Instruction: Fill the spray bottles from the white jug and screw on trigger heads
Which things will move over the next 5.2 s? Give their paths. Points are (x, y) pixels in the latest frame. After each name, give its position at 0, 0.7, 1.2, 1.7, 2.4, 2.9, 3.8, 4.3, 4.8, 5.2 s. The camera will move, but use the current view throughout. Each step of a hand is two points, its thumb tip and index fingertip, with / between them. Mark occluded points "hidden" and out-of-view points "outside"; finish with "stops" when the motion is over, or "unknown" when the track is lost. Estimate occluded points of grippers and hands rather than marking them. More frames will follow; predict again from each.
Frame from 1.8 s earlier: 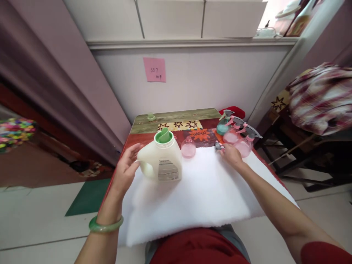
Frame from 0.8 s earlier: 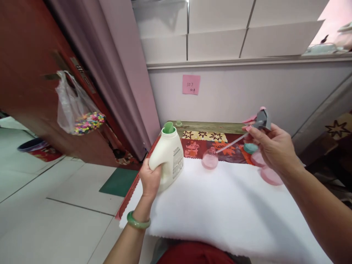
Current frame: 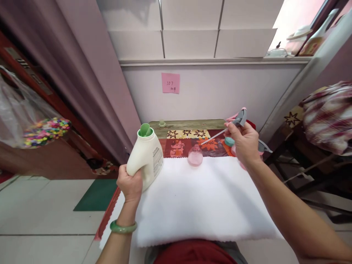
white detergent jug with green spout: (146, 158) (135, 162) (128, 164) stops
translucent pink spray bottle: (195, 156) (195, 156) (195, 156) (195, 156) (189, 142) (187, 141) (187, 144) (186, 142) (186, 138) (190, 135)
pink and grey trigger head: (239, 118) (218, 119) (205, 128) (202, 132) (199, 122) (201, 119) (194, 122) (196, 121) (198, 121) (205, 121)
left hand: (139, 166)/(132, 169) (133, 171)/(122, 174) (188, 178)/(179, 165) (203, 164)/(189, 149) (189, 148)/(187, 139) (181, 141)/(187, 143) (179, 142)/(194, 148) (178, 141)/(188, 145) (193, 148)/(178, 139) (179, 141)/(182, 137)
right hand: (228, 123)/(229, 122) (209, 126)/(212, 126) (200, 135)/(201, 133) (197, 139)/(198, 137) (197, 127)/(196, 128) (201, 127)/(199, 124) (195, 130)/(191, 130) unknown

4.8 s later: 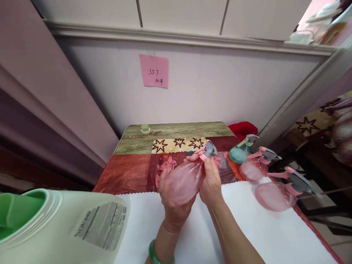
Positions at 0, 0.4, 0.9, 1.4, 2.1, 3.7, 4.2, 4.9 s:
translucent pink spray bottle: (184, 183) (193, 177) (191, 178) (188, 179) (192, 179) (177, 180) (175, 181) (311, 243)
pink and grey trigger head: (208, 150) (222, 150) (218, 149) (214, 149) (221, 152) (196, 159) (181, 162) (343, 237)
left hand: (196, 190)/(168, 175) (171, 186)/(176, 166) (189, 192)/(184, 169) (186, 185)/(182, 180) (170, 173)/(196, 176) (161, 176)/(173, 168) (155, 178)/(172, 165) (190, 180)/(191, 177)
right hand: (206, 157)/(199, 155) (217, 157)/(211, 156) unknown

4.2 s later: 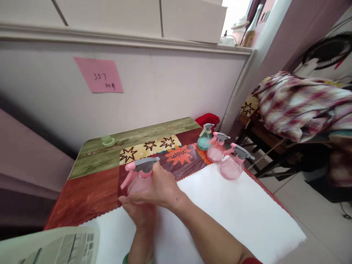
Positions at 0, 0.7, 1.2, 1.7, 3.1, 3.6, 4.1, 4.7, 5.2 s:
translucent pink spray bottle: (140, 188) (251, 195) (255, 187) (266, 203) stops
pink and grey trigger head: (140, 168) (262, 183) (266, 172) (282, 187) stops
left hand: (117, 193)/(138, 173) (158, 181)/(161, 178) (166, 256)/(155, 231) (148, 262)/(130, 237) (176, 250)/(160, 224) (161, 260)/(159, 214) outside/(159, 207) outside outside
right hand: (126, 199)/(144, 173) (242, 201)/(251, 186) (250, 189)/(257, 175) (221, 226)/(219, 199) (187, 243)/(188, 204) outside/(163, 254) unknown

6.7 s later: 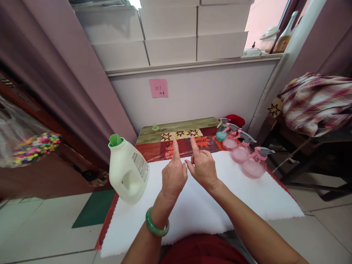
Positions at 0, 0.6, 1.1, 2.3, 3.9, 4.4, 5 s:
white detergent jug with green spout: (128, 170) (128, 170) (128, 170) (128, 170) (136, 152) (181, 150) (173, 145)
left hand: (182, 164)/(173, 140) (183, 164)/(175, 141) (185, 151)/(189, 170) (175, 162)/(175, 139) (141, 161)/(131, 158) (172, 156)/(169, 154) (169, 153)/(165, 152)
right hand: (189, 159)/(192, 136) (188, 159)/(191, 137) (193, 148)/(193, 168) (199, 156)/(198, 137) (202, 173)/(203, 175) (202, 172)/(203, 174) (220, 167)/(220, 162)

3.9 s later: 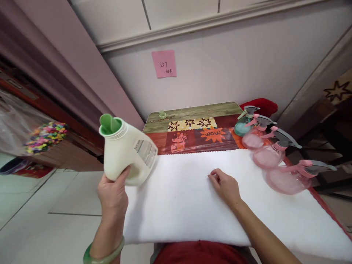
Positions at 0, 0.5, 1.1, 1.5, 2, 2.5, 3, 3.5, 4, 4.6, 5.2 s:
white detergent jug with green spout: (129, 153) (184, 153) (176, 145) (163, 155) (179, 151) (187, 147) (184, 149) stops
translucent pink spray bottle: (288, 179) (288, 179) (288, 179) (288, 179) (288, 179) (288, 179) (287, 175) (279, 180) (219, 235) (196, 205) (195, 194)
pink and grey trigger head: (313, 168) (313, 168) (313, 168) (313, 168) (313, 168) (313, 168) (308, 162) (335, 153) (191, 181) (180, 164) (174, 169)
left hand: (135, 164)/(125, 158) (174, 157)/(172, 153) (170, 154)/(166, 151) (195, 170)/(188, 164) (188, 180)/(183, 167) (192, 182)/(188, 171) (187, 179)/(185, 171) (193, 182)/(193, 177) (191, 203)/(217, 193) (185, 180)/(194, 172) (171, 189)/(190, 177)
right hand: (211, 176)/(212, 177) (211, 175)/(212, 176) (235, 176)/(237, 168) (205, 190)/(209, 165) (202, 166)/(202, 161) (209, 160)/(215, 148) (269, 174)/(314, 176) (279, 199)/(293, 170) (250, 229)/(188, 223) (199, 249)/(200, 178) (209, 186)/(181, 195)

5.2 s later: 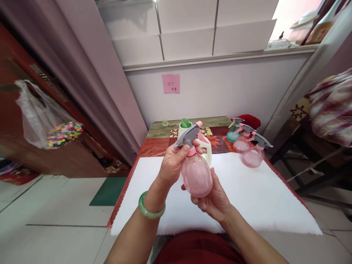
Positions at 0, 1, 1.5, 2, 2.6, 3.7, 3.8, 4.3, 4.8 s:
translucent pink spray bottle: (197, 175) (208, 166) (213, 160) (219, 128) (205, 123) (202, 120) (201, 119) (200, 117) (197, 114)
pink and grey trigger head: (191, 136) (202, 121) (140, 125) (155, 159) stops
left hand: (190, 145)/(198, 144) (198, 132)/(203, 131) (136, 133)/(141, 128) (156, 165)/(156, 160) (157, 164)/(158, 160) stops
right hand: (208, 167)/(186, 176) (218, 171)/(204, 161) (220, 169)/(212, 154) (220, 136)/(225, 123) (205, 132)/(213, 116) (205, 129)/(209, 110) (204, 128)/(208, 109) (204, 126)/(205, 106) (202, 122)/(200, 101)

